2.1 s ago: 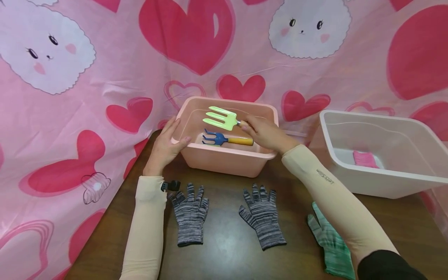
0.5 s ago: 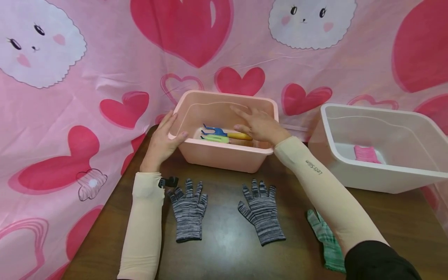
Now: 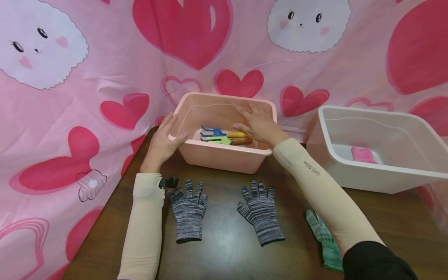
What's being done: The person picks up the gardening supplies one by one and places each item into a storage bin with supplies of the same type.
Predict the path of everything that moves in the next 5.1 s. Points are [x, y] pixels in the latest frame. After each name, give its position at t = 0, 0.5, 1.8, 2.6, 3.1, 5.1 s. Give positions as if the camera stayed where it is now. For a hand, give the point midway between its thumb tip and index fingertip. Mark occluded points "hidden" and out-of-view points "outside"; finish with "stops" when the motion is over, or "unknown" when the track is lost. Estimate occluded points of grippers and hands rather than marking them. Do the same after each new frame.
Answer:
right hand: [233, 115] [242, 110] [274, 141] [289, 168] [312, 178] unknown

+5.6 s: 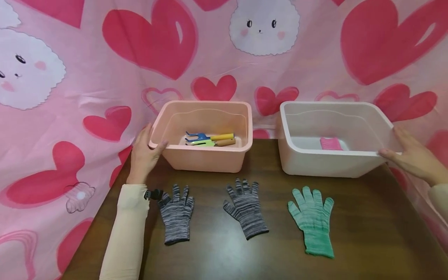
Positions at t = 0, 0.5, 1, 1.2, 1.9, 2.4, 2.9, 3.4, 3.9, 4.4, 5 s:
gray striped knit glove: [177, 215] [177, 215] [177, 209] [175, 208] [176, 205] [180, 199] [190, 192] [218, 185] [246, 176] [267, 162] [290, 155]
left hand: [156, 131] [163, 183] [177, 229] [181, 226] [181, 222] [182, 212] [189, 182] [219, 175] [247, 155] [270, 144] [295, 147]

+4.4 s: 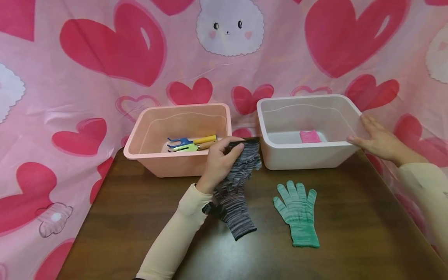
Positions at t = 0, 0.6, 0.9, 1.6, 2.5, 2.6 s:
gray striped knit glove: [245, 162] [267, 152] [269, 156] [273, 154] [283, 154] [283, 152]
left hand: [245, 144] [269, 145] [274, 145] [281, 135] [286, 135] [286, 135]

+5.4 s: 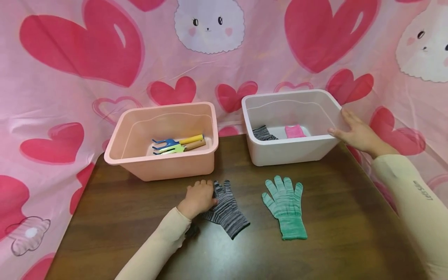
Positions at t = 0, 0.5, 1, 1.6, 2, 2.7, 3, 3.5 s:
gray striped knit glove: [225, 209] [224, 203] [223, 196] [224, 197] [230, 174] [232, 123] [239, 108] [263, 89]
left hand: [214, 195] [234, 212] [240, 202] [238, 204] [231, 171] [224, 107] [230, 90] [244, 70]

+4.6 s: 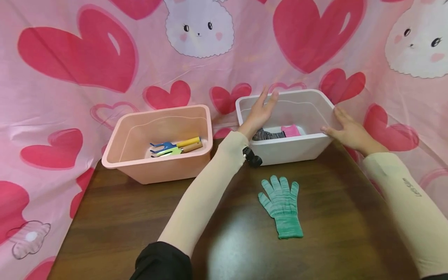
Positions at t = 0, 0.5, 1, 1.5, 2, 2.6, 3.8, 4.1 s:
green knit glove: [281, 205] [281, 205] [276, 205] [270, 199] [282, 187] [289, 152] [293, 102] [287, 103]
left hand: [275, 88] [298, 183] [281, 224] [283, 213] [288, 185] [295, 141] [287, 80] [288, 81]

